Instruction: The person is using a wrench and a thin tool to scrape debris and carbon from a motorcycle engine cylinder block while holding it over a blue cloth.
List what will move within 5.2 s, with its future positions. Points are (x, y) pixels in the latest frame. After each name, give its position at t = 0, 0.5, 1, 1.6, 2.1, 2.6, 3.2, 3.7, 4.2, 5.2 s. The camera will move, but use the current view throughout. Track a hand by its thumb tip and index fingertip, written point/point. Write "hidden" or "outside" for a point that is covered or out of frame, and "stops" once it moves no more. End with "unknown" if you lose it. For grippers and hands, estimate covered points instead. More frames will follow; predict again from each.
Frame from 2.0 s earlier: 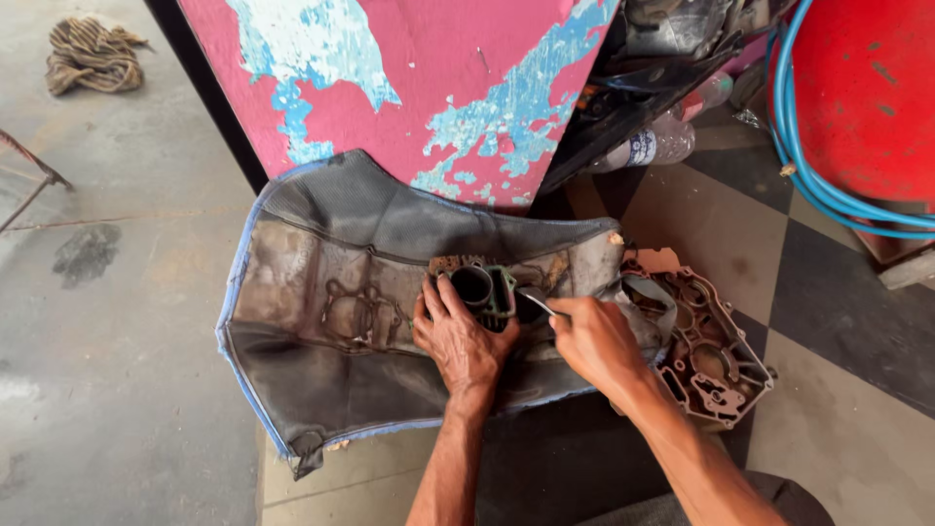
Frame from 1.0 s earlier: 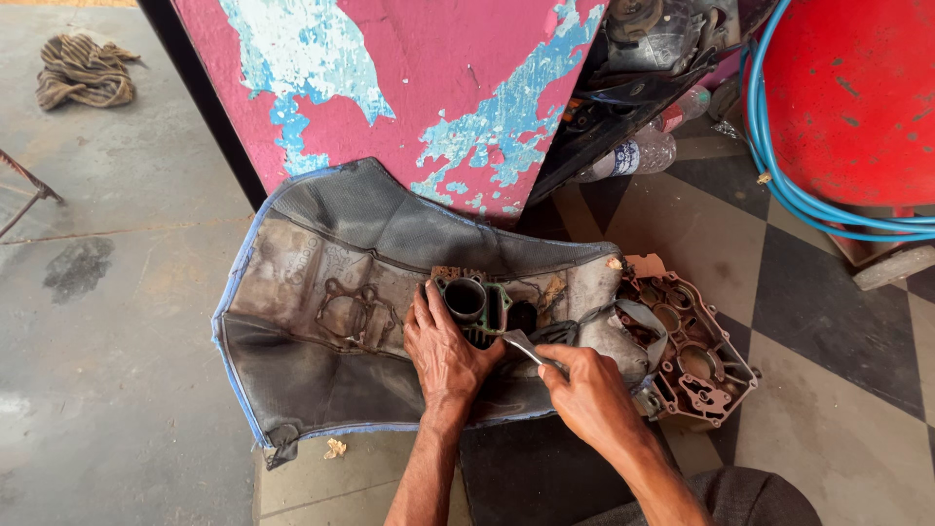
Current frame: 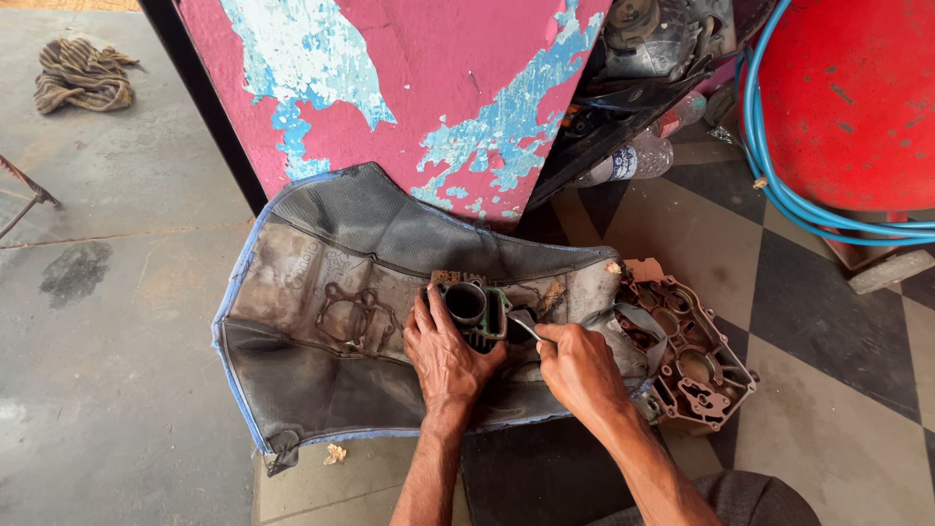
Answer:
flat metal scraper tool: (535, 335) (530, 332) (531, 321) (513, 300) (541, 344) (523, 326) (515, 313) (508, 314) (543, 322) (528, 319)
right hand: (542, 344)/(540, 333) (539, 340)/(536, 330) (544, 327)/(537, 321) (523, 316)/(518, 312) (555, 359)/(550, 342) (544, 343)/(538, 339) (534, 334)/(532, 343) (515, 334)/(516, 337) (549, 334)/(554, 322) (540, 327)/(534, 318)

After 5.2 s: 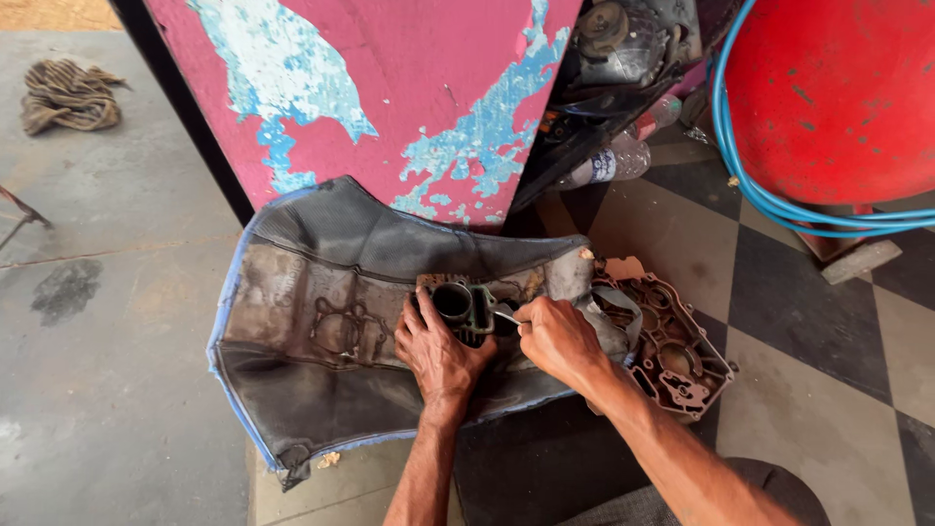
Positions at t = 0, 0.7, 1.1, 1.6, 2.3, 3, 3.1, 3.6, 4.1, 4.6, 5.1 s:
flat metal scraper tool: (513, 320) (524, 305) (518, 312) (552, 315) (516, 327) (502, 323) (499, 320) (501, 319) (496, 299) (542, 345) (527, 344)
left hand: (492, 339)/(417, 289) (491, 333)/(415, 288) (492, 334)/(416, 289) (492, 339)/(417, 292) (493, 341)/(418, 292) (495, 333)/(417, 289) (495, 332)/(417, 289) (495, 333)/(417, 290) (488, 333)/(411, 285) (493, 359)/(427, 292) (495, 355)/(410, 303)
right hand: (525, 328)/(518, 319) (542, 313)/(528, 301) (533, 320)/(526, 314) (558, 332)/(552, 317) (531, 335)/(524, 327) (511, 334)/(505, 335) (508, 335)/(503, 331) (509, 338)/(506, 321) (504, 302)/(495, 288) (556, 360)/(549, 342) (537, 358)/(532, 339)

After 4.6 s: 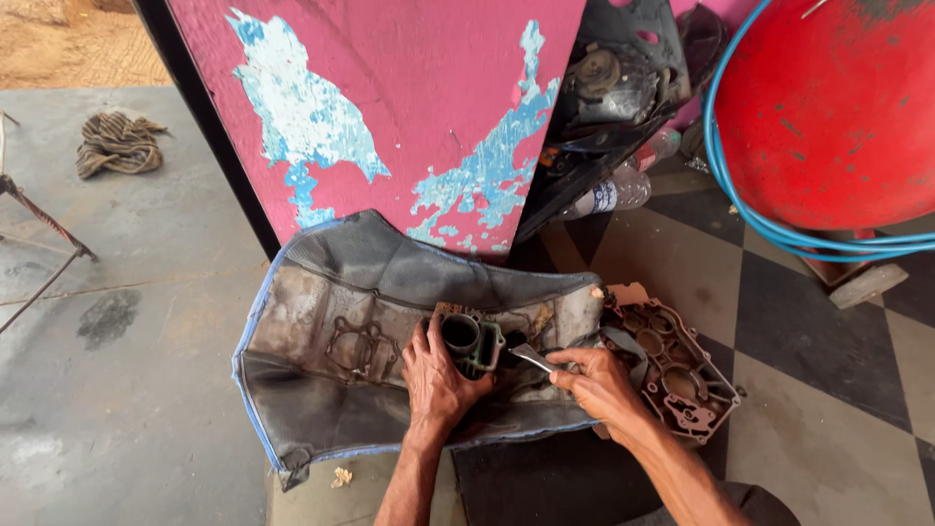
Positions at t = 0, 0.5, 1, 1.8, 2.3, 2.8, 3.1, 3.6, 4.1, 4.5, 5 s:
flat metal scraper tool: (542, 364) (527, 363) (525, 352) (533, 333) (535, 357) (529, 357) (526, 350) (528, 340) (526, 353) stops
left hand: (494, 377)/(431, 313) (496, 373)/(415, 324) stops
right hand: (555, 379)/(549, 361) (537, 377)/(532, 358) (535, 365)/(528, 354) (547, 342)/(537, 322) (548, 375)/(541, 356) (544, 372)/(537, 357) (543, 365)/(534, 352) (545, 350)/(535, 336) (537, 366)/(531, 351) (528, 372)/(528, 354) (519, 356)/(522, 345)

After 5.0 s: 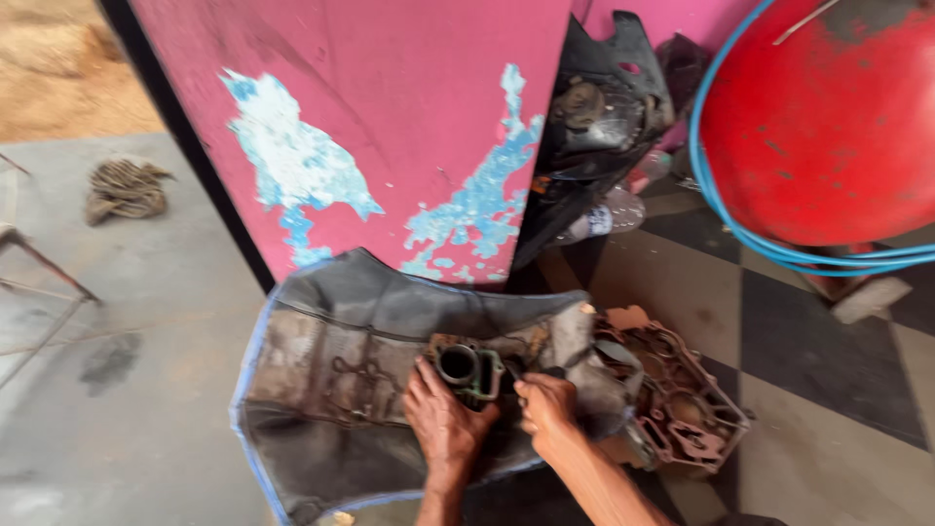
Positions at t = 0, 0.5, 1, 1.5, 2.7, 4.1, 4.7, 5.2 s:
flat metal scraper tool: (517, 377) (525, 388) (517, 382) (514, 374) (500, 364) (511, 359) (534, 390) (524, 389)
right hand: (516, 381)/(519, 370) (534, 408)/(532, 386) (533, 399)/(530, 383) (529, 381)/(524, 374) (507, 380)/(504, 370) (512, 362)/(508, 346) (545, 408)/(541, 388) (539, 407)/(537, 393)

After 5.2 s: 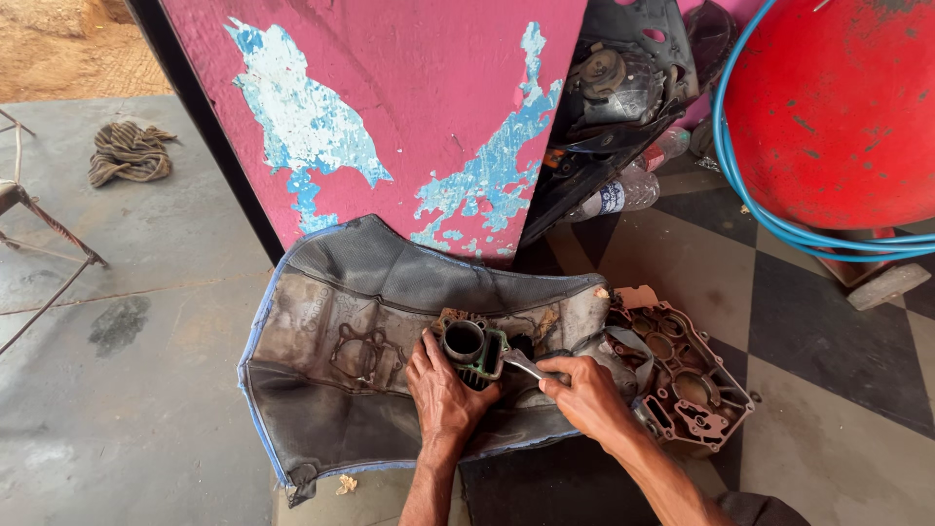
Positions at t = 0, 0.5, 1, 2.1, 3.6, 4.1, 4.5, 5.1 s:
flat metal scraper tool: (533, 370) (526, 359) (529, 356) (535, 374) (534, 372) (563, 351) (527, 373) (527, 360)
right hand: (548, 388)/(545, 374) (545, 368)/(537, 357) (543, 368)/(537, 357) (538, 387)/(545, 357) (570, 408)/(586, 355) (574, 370)/(568, 343) (542, 392)/(541, 376) (542, 364)/(539, 354)

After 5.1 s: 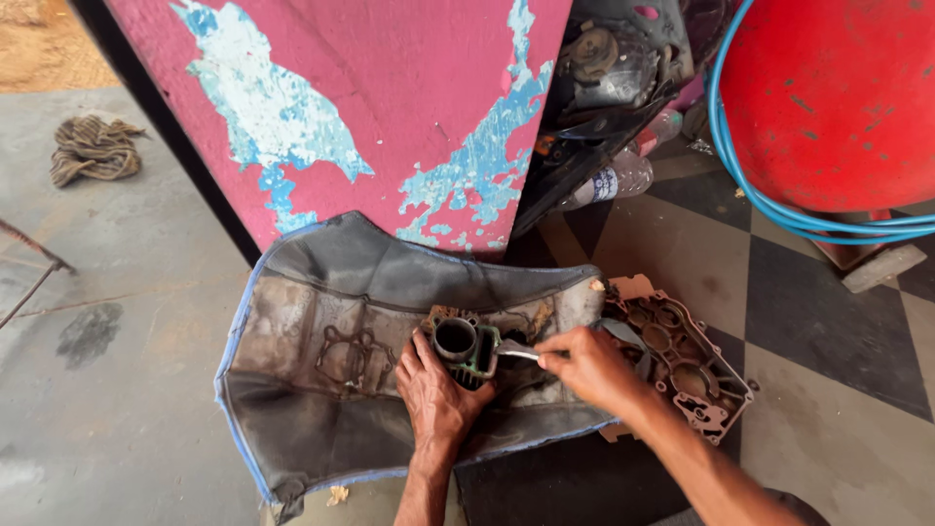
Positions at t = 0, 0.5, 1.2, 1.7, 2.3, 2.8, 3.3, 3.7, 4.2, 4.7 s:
flat metal scraper tool: (526, 352) (538, 340) (528, 344) (528, 339) (519, 342) (537, 336) (529, 358) (523, 353) (513, 343) (512, 341)
right hand: (542, 356)/(538, 345) (552, 364)/(548, 342) (548, 355)/(542, 345) (545, 349)/(541, 340) (531, 356)/(531, 350) (546, 351)/(537, 354) (539, 379)/(535, 355) (542, 369)/(542, 357) (538, 362)/(536, 367) (534, 366)/(530, 372)

